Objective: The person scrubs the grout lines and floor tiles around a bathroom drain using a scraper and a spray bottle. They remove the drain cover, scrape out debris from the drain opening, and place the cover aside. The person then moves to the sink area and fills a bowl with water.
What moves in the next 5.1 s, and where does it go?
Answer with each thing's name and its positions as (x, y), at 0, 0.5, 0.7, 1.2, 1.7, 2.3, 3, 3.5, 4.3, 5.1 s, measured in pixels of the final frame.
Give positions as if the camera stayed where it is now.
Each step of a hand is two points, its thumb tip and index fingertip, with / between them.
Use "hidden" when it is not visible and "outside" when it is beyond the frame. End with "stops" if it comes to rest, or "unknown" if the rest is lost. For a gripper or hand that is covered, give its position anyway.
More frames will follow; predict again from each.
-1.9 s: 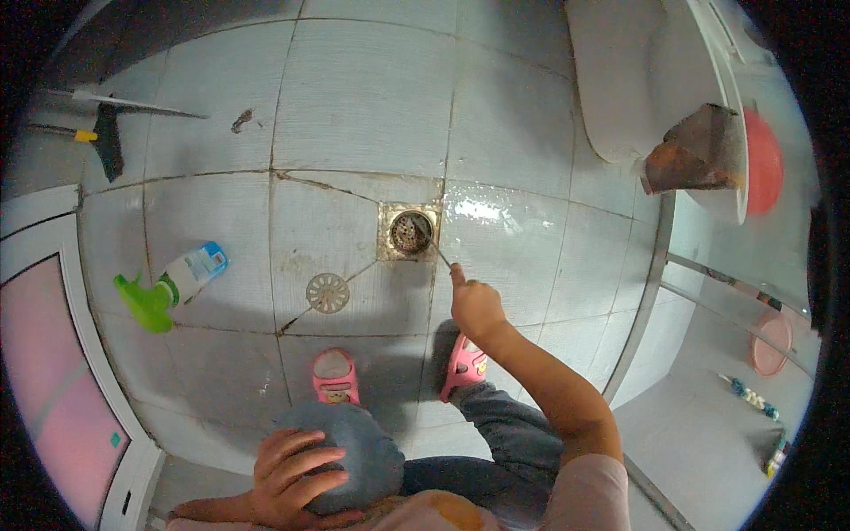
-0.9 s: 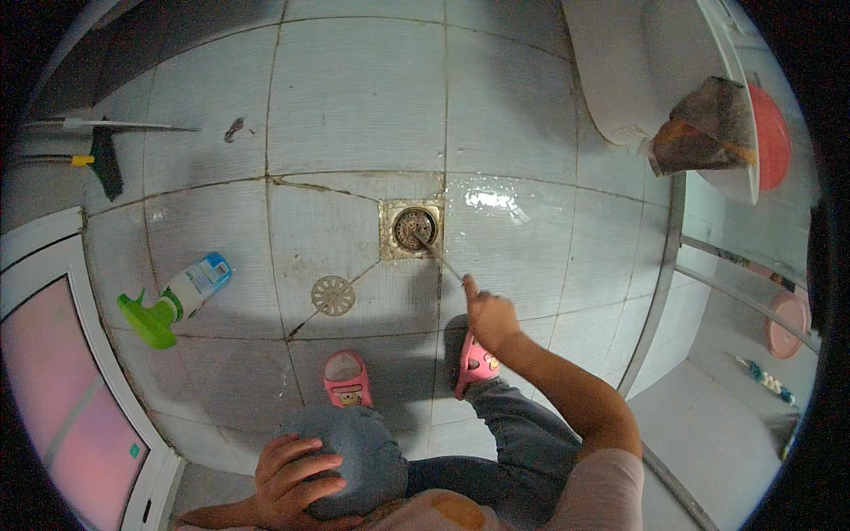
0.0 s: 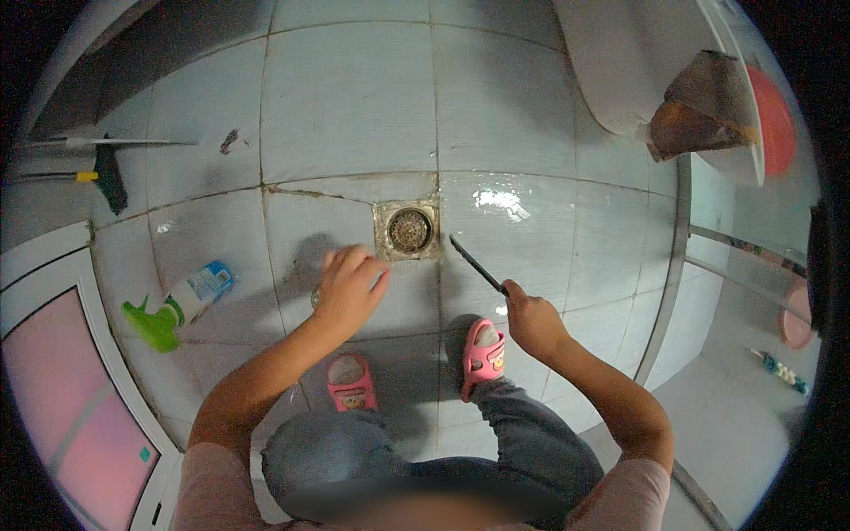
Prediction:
black long-handled scraper brush: (483, 269) (512, 267) (511, 267) (504, 260) (486, 263) (464, 266) (346, 253) (351, 252) (363, 261) (351, 272)
round dark perforated drain strainer: (410, 231) (412, 232) (413, 232) (413, 231) (413, 229) (348, 233) (310, 246) stops
left hand: (383, 277)/(380, 268) (402, 236)/(397, 227) (406, 235)/(400, 228) (404, 233)/(398, 227) (405, 230)/(400, 227) (342, 238)/(338, 232) (306, 254)/(304, 254) (309, 252)/(306, 252) (311, 252)/(307, 252) (314, 264)/(300, 245)
right hand: (512, 302)/(508, 286) (533, 307)/(532, 291) (532, 308)/(531, 292) (528, 302)/(527, 284) unknown

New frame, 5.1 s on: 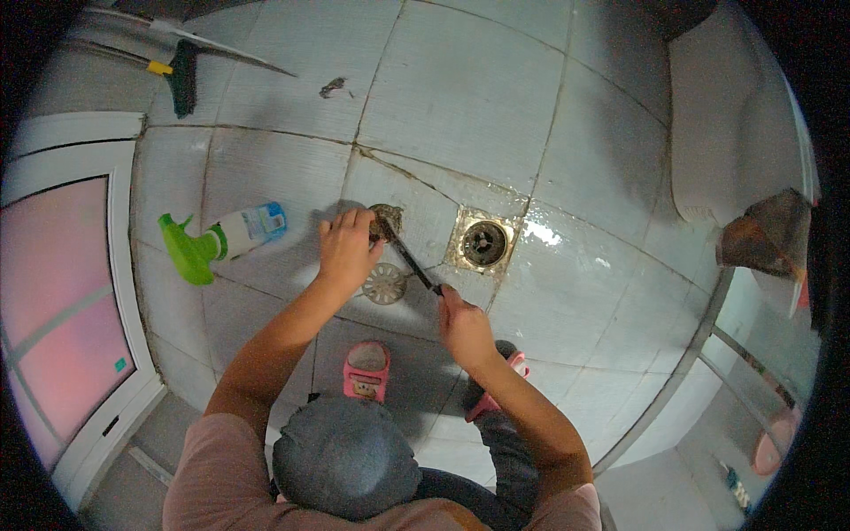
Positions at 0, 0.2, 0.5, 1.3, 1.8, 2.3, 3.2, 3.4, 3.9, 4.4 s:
black long-handled scraper brush: (413, 263) (437, 251) (444, 244) (419, 261) (429, 245) (442, 251) (443, 246) (446, 242) (450, 240) (461, 238)
left hand: (378, 242)/(370, 218) (378, 245)/(372, 216) (376, 245)/(367, 217) (362, 224)/(365, 218) (362, 220)/(361, 219) (372, 219)/(375, 215) (379, 226)/(383, 208) (378, 227)/(383, 199) (381, 230)/(387, 197) (377, 242)/(376, 216)
right hand: (446, 303)/(447, 290) (458, 297)/(461, 283) (461, 288)/(463, 275) (452, 297)/(454, 283) (454, 289)/(454, 277) (474, 291)/(476, 276) (468, 287)/(468, 275) (473, 286)/(474, 275) (477, 281)/(479, 269) (487, 278)/(488, 269)

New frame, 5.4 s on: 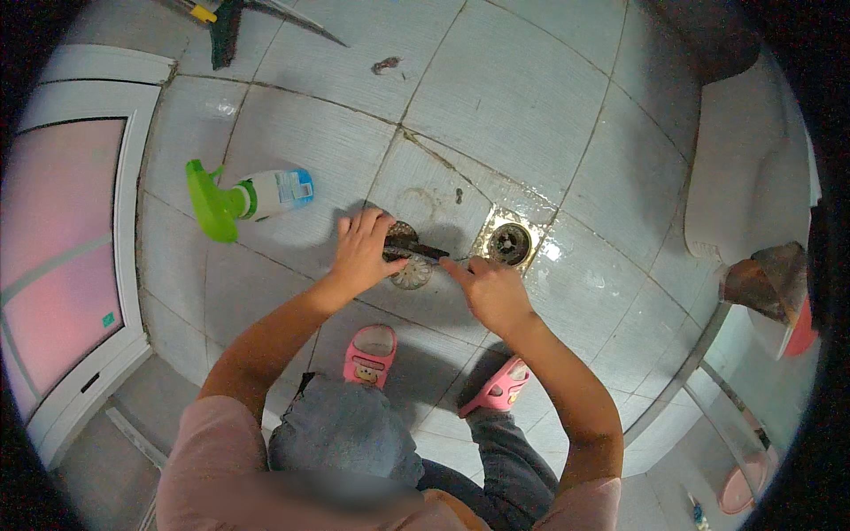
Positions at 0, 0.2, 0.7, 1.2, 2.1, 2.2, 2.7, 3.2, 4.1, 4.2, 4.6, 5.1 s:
black long-handled scraper brush: (428, 252) (436, 236) (440, 271) (424, 220) (456, 214) (440, 229) (458, 215) (462, 204) (461, 218) stops
round dark perforated drain strainer: (400, 240) (400, 241) (399, 239) (407, 195) (405, 197) (406, 197) (418, 195) (418, 187) (430, 182) stops
left hand: (399, 262)/(392, 220) (400, 260)/(392, 220) (400, 259)/(393, 219) (403, 216)/(404, 176) (400, 215)/(402, 177) (400, 214)/(402, 176) (410, 214)/(410, 170) (412, 208)/(410, 170) (412, 205)/(425, 167) stops
right hand: (472, 282)/(450, 260) (483, 273)/(461, 248) (478, 310)/(469, 286) (451, 248)/(448, 237) (500, 249)/(488, 228) (494, 257)/(481, 236) (491, 256)/(490, 237) (491, 251)/(490, 233) (498, 261)/(493, 239) (498, 260)/(493, 240) (493, 262)/(490, 244) (495, 254)/(489, 240)

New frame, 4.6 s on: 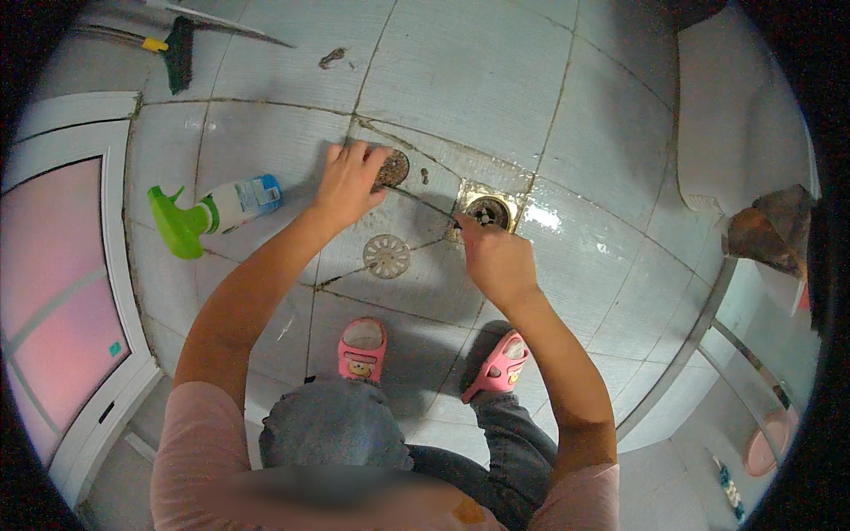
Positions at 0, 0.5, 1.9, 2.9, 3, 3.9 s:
black long-handled scraper brush: (428, 204) (427, 203) (471, 214) (531, 260) (538, 272) (524, 237)
round dark perforated drain strainer: (392, 167) (392, 168) (353, 186) (343, 193) stops
left hand: (382, 191)/(388, 149) (383, 191)/(391, 153) (360, 205)/(342, 167) (408, 173)/(412, 166) (401, 154)/(402, 149) (361, 136)/(357, 96)
right hand: (470, 240)/(464, 222) (468, 232)/(461, 218) (498, 253)/(498, 236) (563, 306)/(559, 293) (566, 313)/(560, 300) (558, 280)/(544, 252)

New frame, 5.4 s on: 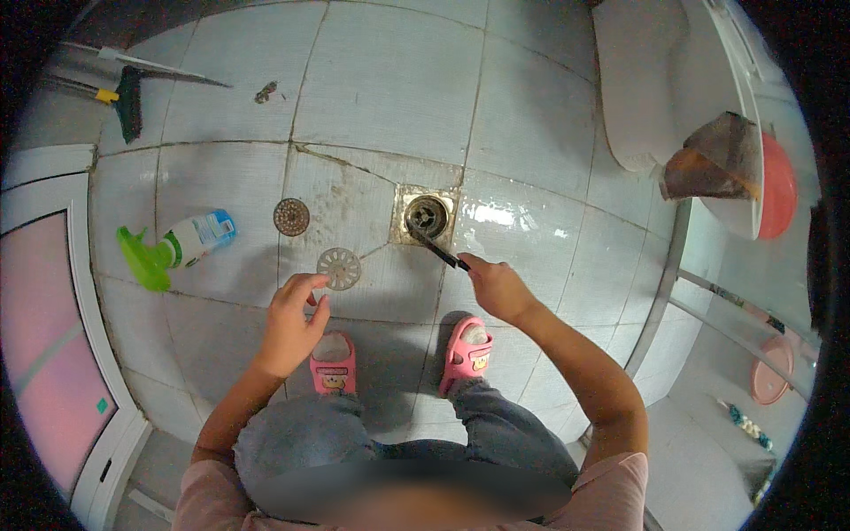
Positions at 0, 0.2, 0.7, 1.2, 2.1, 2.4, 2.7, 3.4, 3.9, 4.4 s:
black long-handled scraper brush: (441, 251) (451, 234) (466, 206) (451, 241) (441, 243) (437, 243) (443, 248) (317, 127) (296, 123) (314, 113)
left hand: (324, 301)/(324, 280) (325, 302)/(325, 283) (327, 309)/(329, 291) (323, 309)/(322, 293) (360, 247)/(366, 233) (367, 246)/(375, 234) (357, 254)/(363, 241) (257, 175)/(245, 139) (265, 144)/(269, 108) (261, 133)/(265, 106)
right hand: (475, 274)/(463, 255) (495, 256)/(478, 235) (506, 225)/(501, 211) (482, 279)/(477, 259) (476, 257)/(467, 245) (468, 260)/(458, 248) (475, 261)/(459, 255) (345, 152)/(338, 139) (321, 142)/(318, 133) (337, 135)/(336, 125)

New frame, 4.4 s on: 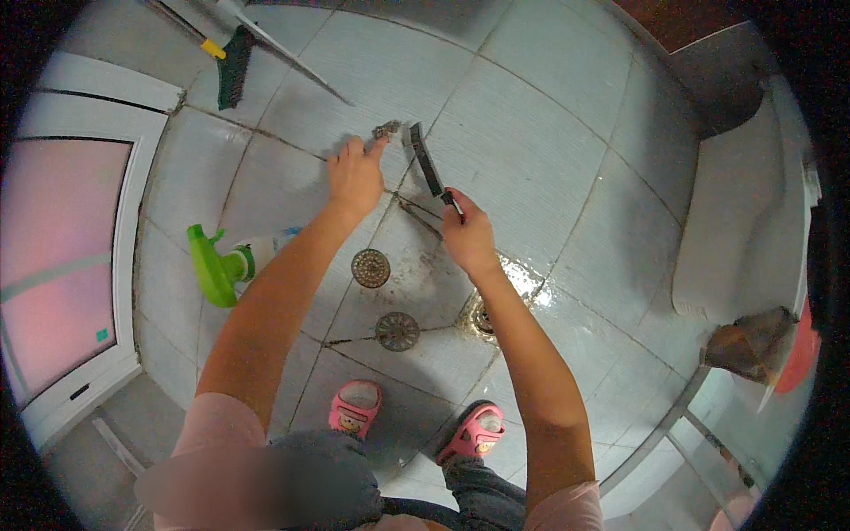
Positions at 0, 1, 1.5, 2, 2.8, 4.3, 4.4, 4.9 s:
black long-handled scraper brush: (433, 174) (527, 324) (501, 341) (507, 347) (509, 341) (527, 317) (523, 316) (499, 340)
left hand: (369, 166)/(382, 139) (394, 273)/(408, 246) (369, 305)/(381, 282) (366, 316)/(376, 296) (375, 333)/(383, 319) (370, 345)/(377, 331) stops
right hand: (448, 208)/(449, 194) (549, 369)/(547, 343) (516, 382)/(517, 363) (524, 377)/(521, 363) (515, 373)/(526, 383) (552, 347)/(549, 321) (547, 350)/(542, 325) (504, 362)/(501, 359)

